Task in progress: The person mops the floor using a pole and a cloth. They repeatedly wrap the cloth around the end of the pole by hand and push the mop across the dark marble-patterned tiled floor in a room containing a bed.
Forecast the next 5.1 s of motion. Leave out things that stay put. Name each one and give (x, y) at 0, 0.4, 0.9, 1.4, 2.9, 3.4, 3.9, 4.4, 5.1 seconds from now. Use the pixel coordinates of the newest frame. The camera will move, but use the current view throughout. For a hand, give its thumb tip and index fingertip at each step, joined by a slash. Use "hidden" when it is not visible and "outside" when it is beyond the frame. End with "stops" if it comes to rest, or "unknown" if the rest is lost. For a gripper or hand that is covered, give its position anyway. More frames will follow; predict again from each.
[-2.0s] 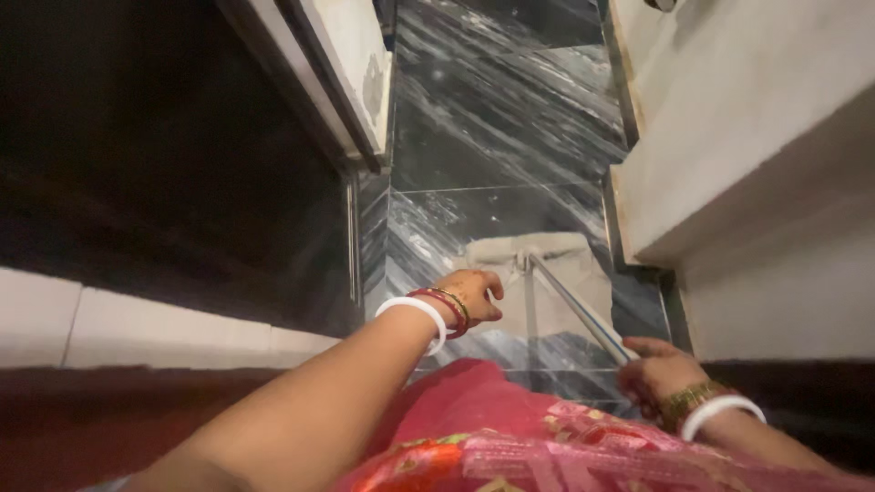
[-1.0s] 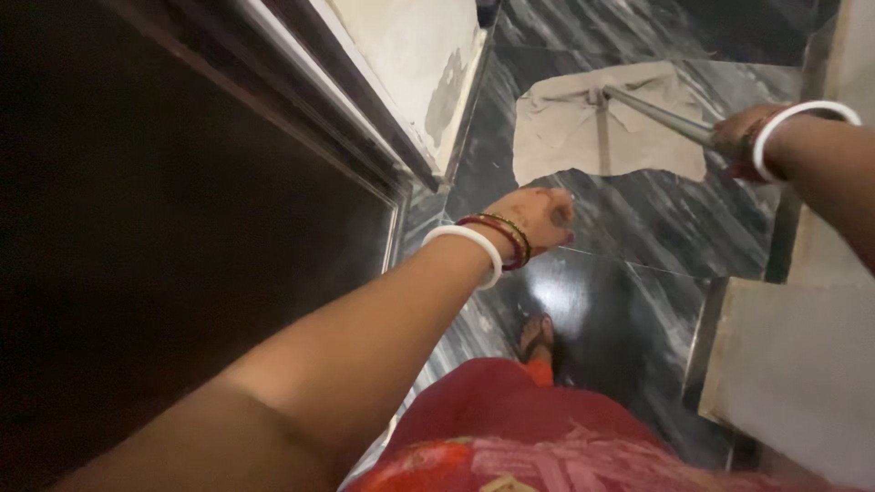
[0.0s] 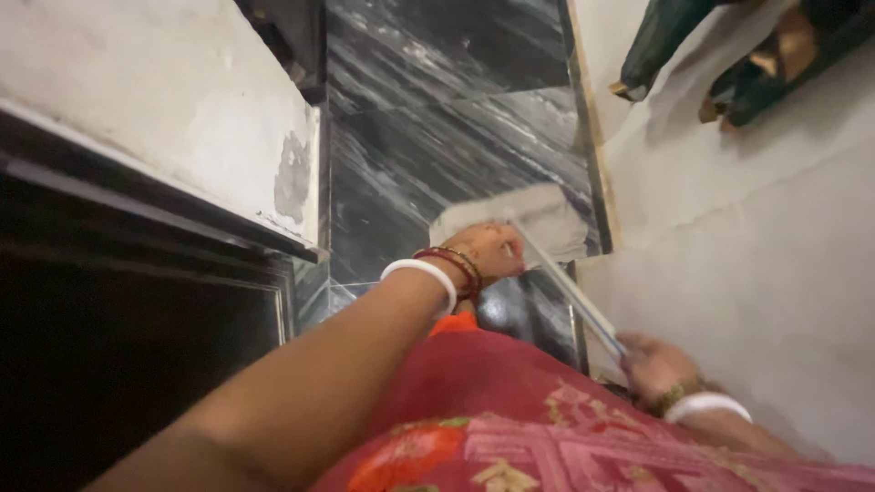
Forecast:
pole mop with grey cloth head: (536, 254) (495, 81) (509, 71) (575, 290) (408, 12) (506, 112) (546, 226) (485, 91) outside
left hand: (522, 266)/(516, 257) (468, 187)/(463, 177) (452, 167)/(447, 163) (570, 267)/(569, 251) (386, 35)/(382, 35) (500, 95)/(499, 87) (549, 379)/(613, 367) (537, 181)/(545, 170) (424, 61)/(423, 47)
right hand: (626, 362)/(622, 342) (579, 142)/(577, 133) (611, 145)/(607, 130) (620, 400)/(626, 370) (509, 41)/(504, 34) (589, 233)/(604, 241) (581, 405)/(602, 406) (514, 148)/(542, 143) (397, 35)/(404, 14)

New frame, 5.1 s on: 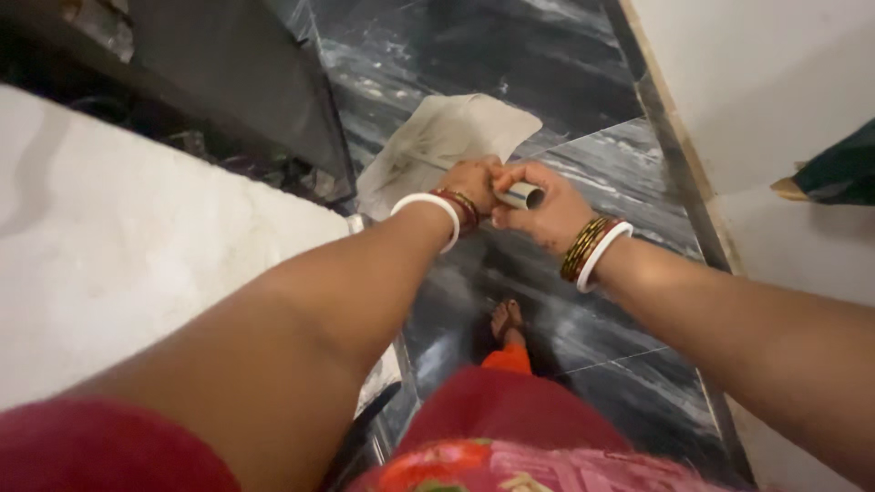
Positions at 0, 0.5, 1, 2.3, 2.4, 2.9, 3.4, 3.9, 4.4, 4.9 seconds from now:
pole mop with grey cloth head: (431, 161) (609, 252) (857, 412) (477, 167) (525, 182) (798, 485) (638, 427) (445, 277) (625, 466) outside
left hand: (511, 204)/(500, 178) (741, 320)/(728, 269) outside (564, 179)/(572, 159) (611, 225)/(615, 201) outside outside/(696, 488) (515, 297)/(518, 282) outside outside
right hand: (494, 217)/(499, 191) (751, 330)/(772, 311) outside (565, 182)/(566, 173) (628, 218)/(632, 210) outside outside (509, 352)/(509, 342) outside outside

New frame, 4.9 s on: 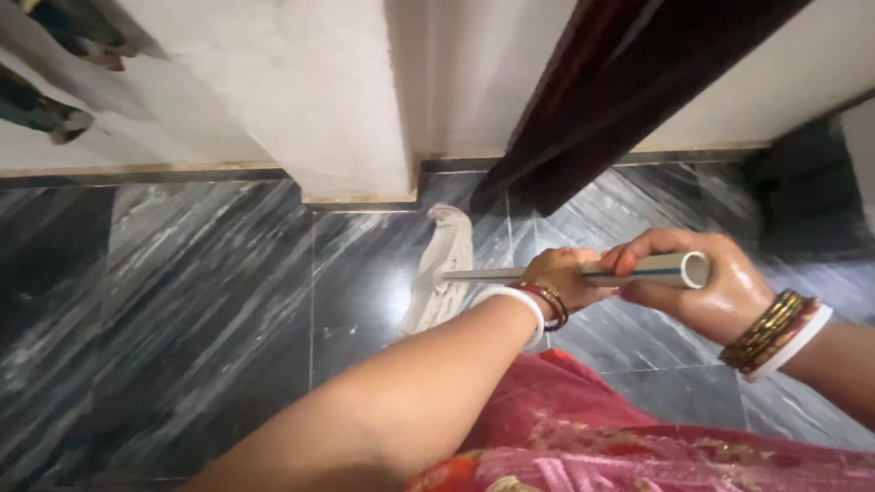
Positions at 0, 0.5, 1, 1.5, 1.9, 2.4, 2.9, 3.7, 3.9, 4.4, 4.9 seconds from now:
pole mop with grey cloth head: (472, 275) (344, 332) (168, 440) (331, 334) (558, 254) (499, 323) (340, 482) (565, 245) (621, 210) (733, 204) (614, 323)
left hand: (610, 290)/(596, 277) (447, 285)/(447, 287) (280, 387)/(276, 380) (418, 288)/(404, 283) (675, 234)/(645, 216) (598, 267)/(587, 258) (422, 401)/(410, 389) (633, 203)/(609, 196) (692, 180)/(670, 171) (843, 188)/(807, 169) (656, 276)/(632, 258)
right hand: (627, 291)/(623, 274) (448, 308)/(439, 301) (243, 427)/(230, 418) (428, 309)/(412, 303) (723, 228)/(713, 214) (618, 280)/(616, 276) (441, 458)/(429, 451) (711, 210)/(696, 199) (771, 175)/(758, 158) outside (760, 296)/(767, 289)

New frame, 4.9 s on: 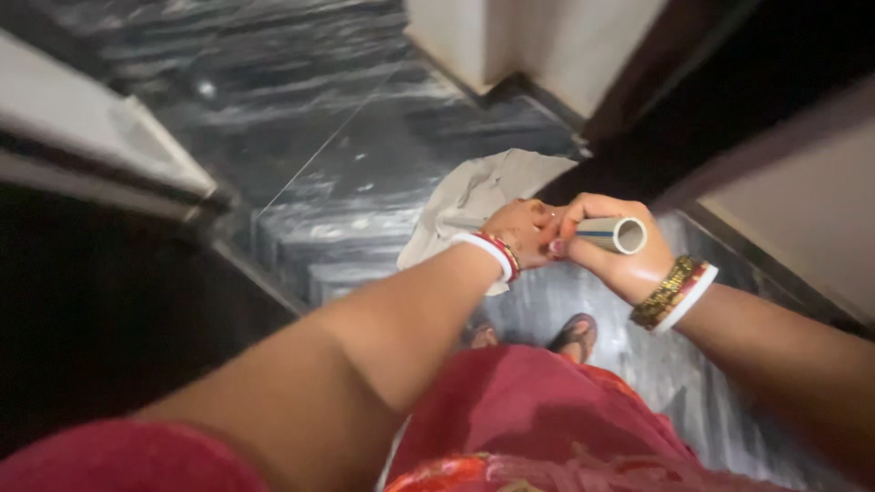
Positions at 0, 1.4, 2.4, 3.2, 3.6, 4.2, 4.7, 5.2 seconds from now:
pole mop with grey cloth head: (469, 220) (693, 367) outside (786, 297) outside outside outside (716, 459)
left hand: (560, 253)/(560, 229) (767, 429)/(768, 409) outside (779, 335)/(788, 316) outside outside outside outside
right hand: (557, 248)/(567, 245) outside outside outside outside outside outside outside

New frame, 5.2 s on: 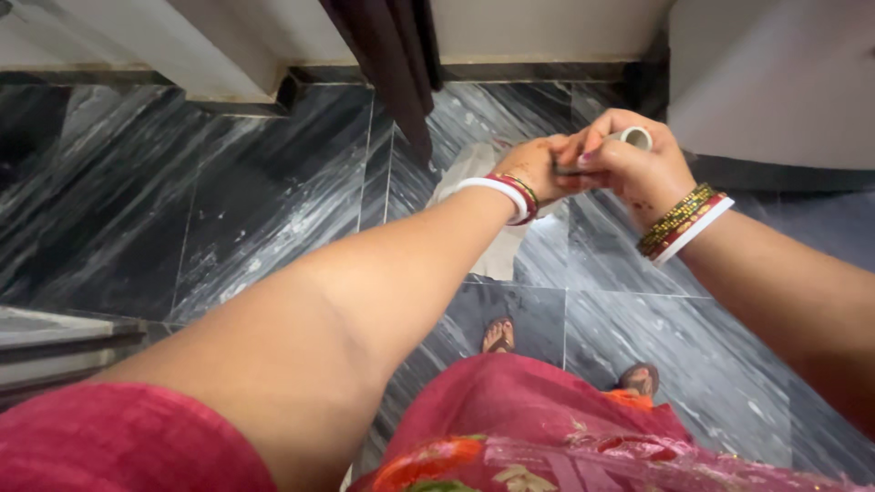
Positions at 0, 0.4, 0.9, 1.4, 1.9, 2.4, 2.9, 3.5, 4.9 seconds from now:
pole mop with grey cloth head: (472, 171) (583, 194) outside (679, 240) (468, 182) (424, 200) (678, 277) (823, 379) (692, 419)
left hand: (593, 183)/(589, 154) (704, 217)/(714, 194) outside (817, 278)/(811, 264) (580, 197)/(562, 183) (492, 206)/(489, 190) (808, 330)/(799, 299) outside (806, 446)/(791, 419)
right hand: (588, 152)/(590, 151) (721, 191)/(721, 202) outside outside (576, 173)/(573, 173) (486, 203)/(486, 200) (873, 346)/outside outside outside

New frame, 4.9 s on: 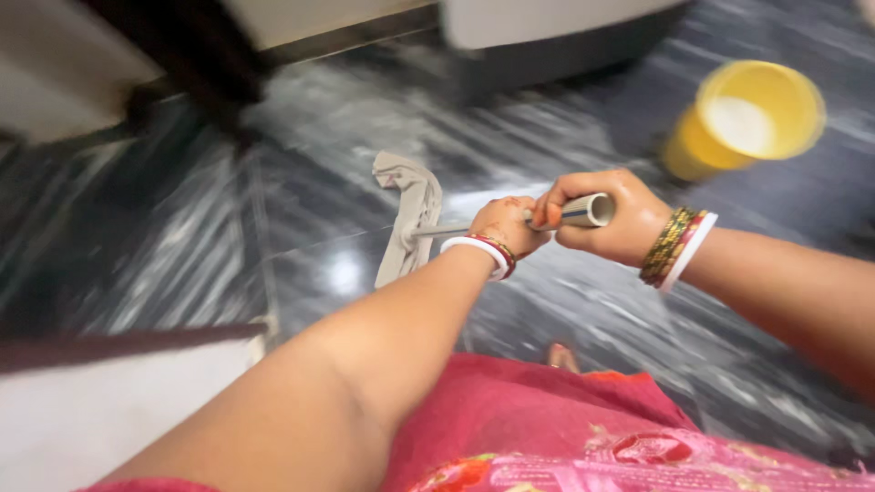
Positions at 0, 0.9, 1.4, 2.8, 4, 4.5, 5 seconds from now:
pole mop with grey cloth head: (435, 231) (501, 231) (283, 318) (718, 354) (348, 405) (670, 431) (785, 486)
left hand: (549, 232)/(542, 221) (610, 221)/(603, 207) (374, 284)/(377, 278) outside/(856, 351) (420, 367)/(418, 349) (782, 410)/(771, 383) outside
right hand: (558, 230)/(554, 221) (625, 196)/(631, 190) (342, 304)/(345, 296) outside (425, 421)/(422, 419) outside outside

